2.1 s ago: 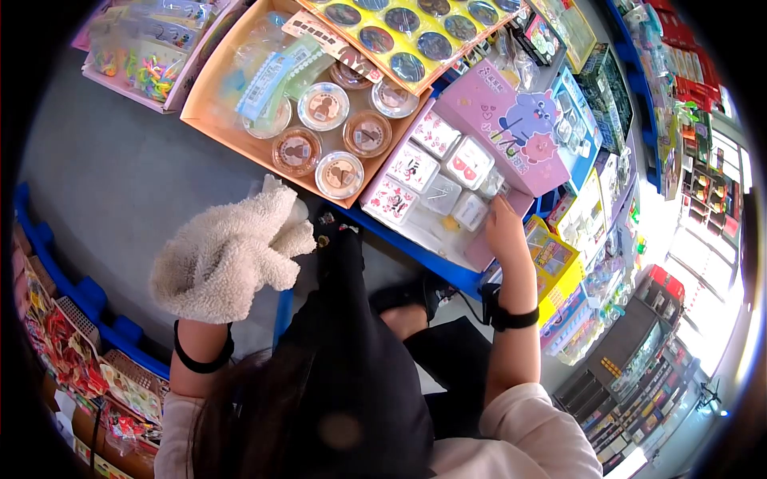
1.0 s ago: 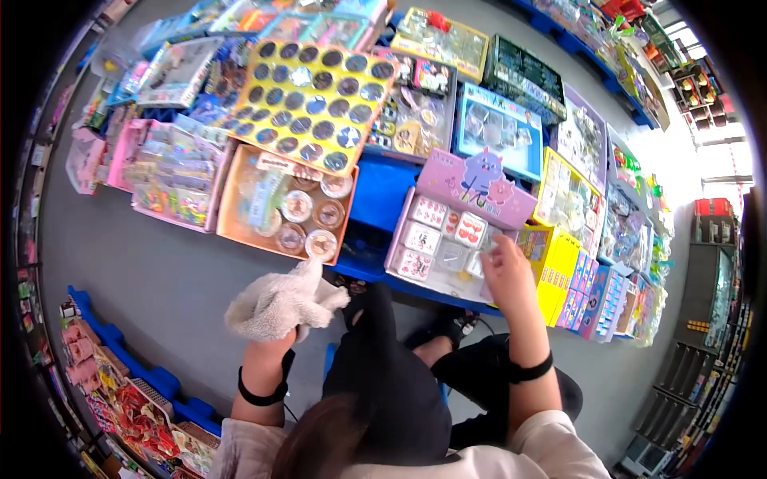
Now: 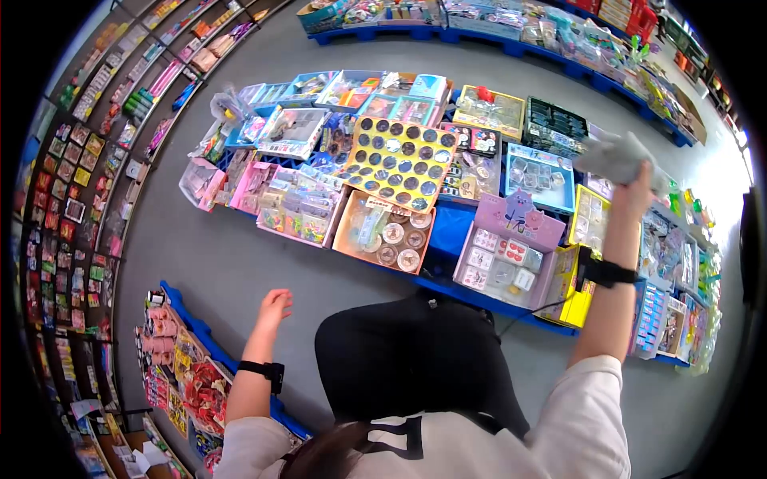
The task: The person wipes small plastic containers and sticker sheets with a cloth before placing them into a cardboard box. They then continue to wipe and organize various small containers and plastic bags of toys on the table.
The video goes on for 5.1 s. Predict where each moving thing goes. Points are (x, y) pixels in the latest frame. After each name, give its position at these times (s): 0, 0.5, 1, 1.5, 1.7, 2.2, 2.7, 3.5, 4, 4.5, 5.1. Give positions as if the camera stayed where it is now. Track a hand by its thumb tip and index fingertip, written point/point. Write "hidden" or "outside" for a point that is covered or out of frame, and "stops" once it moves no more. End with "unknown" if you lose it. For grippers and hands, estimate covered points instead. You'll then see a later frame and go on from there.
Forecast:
grey cleaning cloth: (617, 159) hidden (737, 277) (626, 83) (519, 153) (434, 187) (424, 178) (446, 219) (452, 277) (423, 243) (413, 269)
bagged blue and green toys: (369, 225) (369, 225) (369, 225) (369, 225) (369, 225) (373, 224) (331, 219) (399, 245) (405, 260) (386, 204) (385, 215)
left hand: (285, 291)/(288, 289) (173, 325)/(176, 322) (60, 282)/(66, 285) (338, 53)/(342, 42) (387, 171)/(383, 167) (377, 240)/(356, 226) (325, 221)/(329, 218) (363, 248)/(381, 217) (360, 236)/(367, 228) (397, 240)/(404, 213) (371, 240)/(383, 211)
right hand: (643, 157)/(638, 151) (703, 245)/(704, 225) (715, 236)/(718, 216) unknown

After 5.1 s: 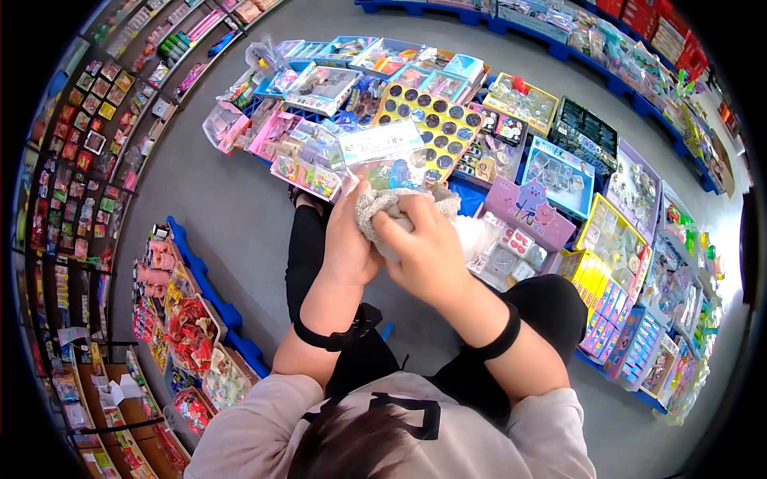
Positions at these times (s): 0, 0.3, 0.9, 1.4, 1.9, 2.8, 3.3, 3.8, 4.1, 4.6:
grey cleaning cloth: (401, 216) (401, 210) (538, 170) (594, 185) (556, 161) (453, 194) (413, 226) (488, 257) (498, 262) (476, 235)
bagged blue and green toys: (383, 158) (385, 165) (421, 178) (479, 248) (478, 245) (478, 245) (478, 245) (478, 245) (478, 245) hidden
bagged green toys: hidden hidden hidden (385, 183) (389, 177) (389, 182) (384, 199) (421, 200) (427, 198) (419, 222)
left hand: (364, 179)/(383, 156) (371, 184)/(390, 159) (400, 180)/(426, 159) (473, 241)/(469, 238) (393, 192)/(376, 174) (373, 185)/(378, 173) (362, 208)/(381, 191) (400, 211)/(398, 191) (408, 206)/(408, 189) (405, 204)/(395, 176)
right hand: (390, 238)/(378, 218) (407, 227)/(400, 199) (554, 148)/(564, 129) (622, 160)/(627, 153) (572, 146)/(581, 137) (469, 190)/(477, 166) (401, 243)/(407, 212) (420, 238)/(433, 212) (428, 234)/(441, 211) (476, 200)/(478, 179)

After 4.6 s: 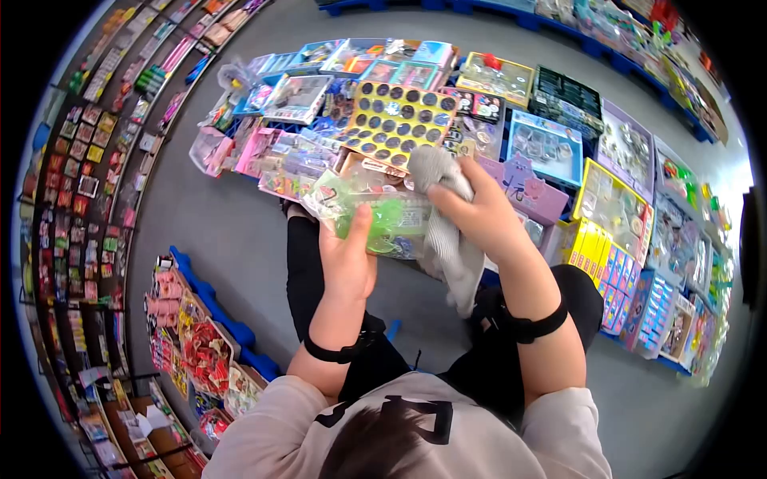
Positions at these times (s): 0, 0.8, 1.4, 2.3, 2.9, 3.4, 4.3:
grey cleaning cloth: (446, 222) (479, 212) (440, 249) (430, 242) (439, 265) (425, 266) (456, 224)
bagged green toys: (374, 218) (431, 197) (387, 290) (389, 271) (374, 268) (379, 279) (423, 266)
left hand: (364, 202)/(353, 176) (377, 252)/(383, 230) (387, 280)/(395, 257) (369, 269)/(381, 250) (359, 294)/(371, 299) (379, 275)/(381, 255) (417, 268)/(426, 259)
right hand: (438, 185)/(441, 163) (466, 186)/(473, 150) (446, 261)/(421, 225) (425, 258)/(414, 218) (418, 263)/(409, 222) (396, 260)/(401, 240) (448, 194)/(459, 184)

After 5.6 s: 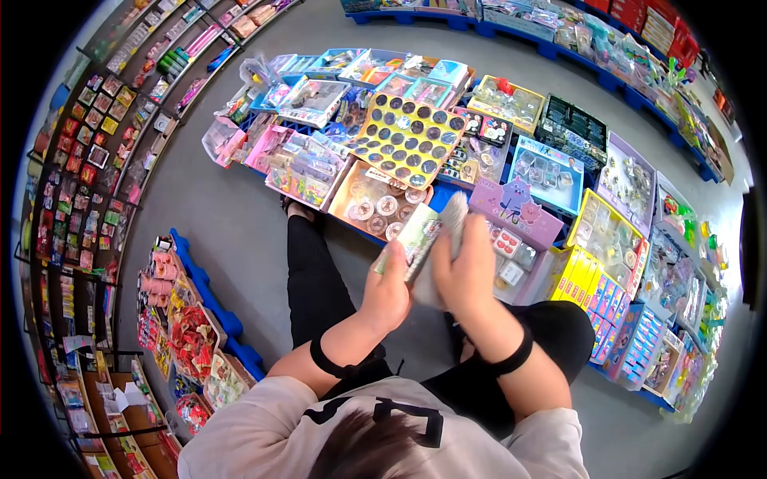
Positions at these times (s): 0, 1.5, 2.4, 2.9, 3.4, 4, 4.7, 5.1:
grey cleaning cloth: (441, 245) (460, 176) (441, 180) (449, 187) (455, 189) (446, 191) (495, 188) (526, 194)
bagged green toys: (412, 242) (461, 249) stops
left hand: (393, 238)/(419, 220) (378, 175)/(375, 177) (391, 174)/(381, 165) (401, 210)/(392, 187) (367, 211)/(377, 193) (362, 213)/(374, 198) (373, 230)/(385, 197) (381, 330)/(406, 340)
right hand: (440, 232)/(458, 223) (478, 161)/(487, 144) (455, 172)/(463, 153) (460, 184)/(464, 163) (464, 186)/(470, 166) (455, 186)/(461, 170) (523, 161)/(528, 154) (582, 161)/(574, 151)

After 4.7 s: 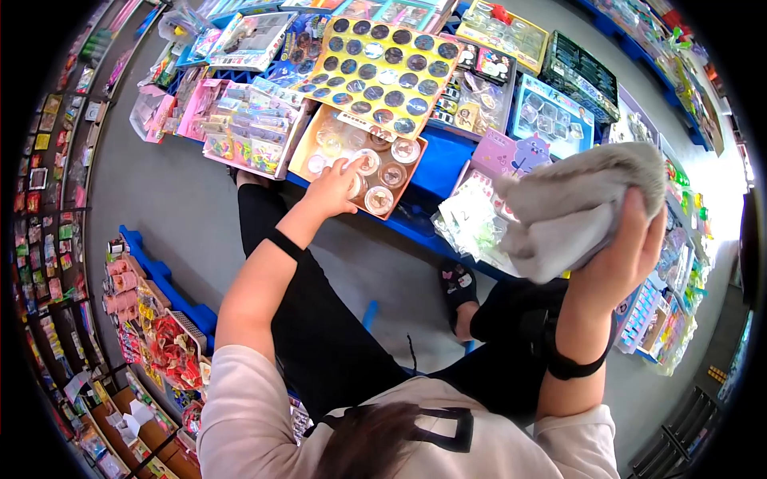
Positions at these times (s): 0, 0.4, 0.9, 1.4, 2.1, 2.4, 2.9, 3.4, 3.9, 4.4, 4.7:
grey cleaning cloth: (578, 210) (604, 213) (621, 222) (591, 179) (542, 128) (542, 180) (482, 202) (526, 217) (587, 276) (587, 312) (585, 290)
round clear plastic container: (351, 186) (348, 184) (348, 184) (348, 184) (348, 184) (348, 184) (348, 184) (351, 185) (383, 180) (440, 167) (438, 165)
blue metal stool: (405, 369) (405, 369) (405, 369) (365, 326) (371, 340) (337, 323) (323, 322) stops
left hand: (351, 203)/(362, 159) (432, 437)/(477, 466) (360, 453)/outside (405, 381)/(406, 368) (337, 323)/(343, 325) (302, 309)/(312, 307) (259, 52)/(283, 34) (351, 200)/(374, 169) (388, 198)/(401, 170) (433, 183)/(462, 155) (430, 174)/(454, 139)
right hand: (633, 191)/(632, 172) (688, 208)/(676, 182) (701, 224)/(694, 196) (691, 170)/(682, 143) (577, 112)/(580, 105) (636, 177)/(631, 168) (604, 192)/(605, 170) (614, 201)/(613, 181) (675, 306)/(671, 288) (659, 335)/(660, 311) (659, 308)/(655, 291)

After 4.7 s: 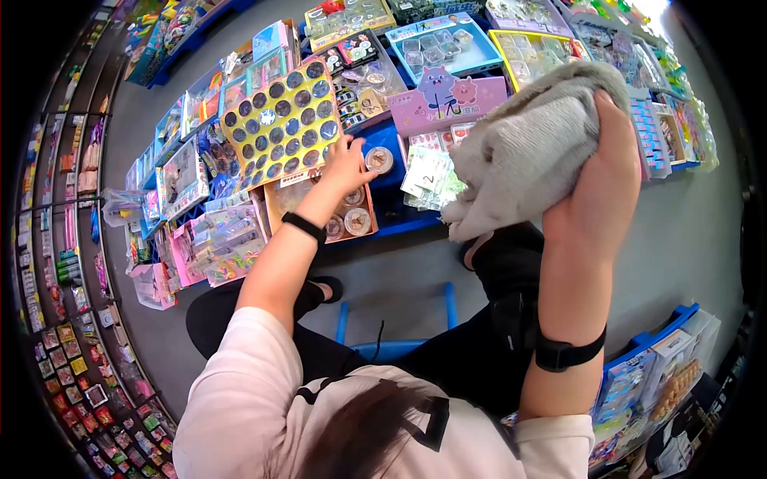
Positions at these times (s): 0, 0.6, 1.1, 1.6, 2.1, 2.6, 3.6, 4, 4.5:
grey cleaning cloth: (527, 150) (500, 144) (473, 160) stops
round clear plastic container: (352, 195) (351, 194) (337, 193) (347, 172) (376, 153) (374, 156) (373, 140) stops
left hand: (374, 171)/(367, 130) (365, 200)/(345, 174) (349, 200)/(327, 171) (338, 194)/(307, 160) (344, 238)/(341, 205) (344, 235)/(340, 208) (339, 227)/(338, 210) (337, 230)/(332, 209) (319, 225)/(318, 204)
right hand: (607, 95)/(590, 85) (511, 106)/(524, 107) (348, 182)/(364, 152) (347, 170)/(354, 162) (374, 150)/(381, 146) (388, 142)/(390, 160) (356, 208)/(366, 191) (351, 226)/(350, 200) (341, 210)/(346, 184)

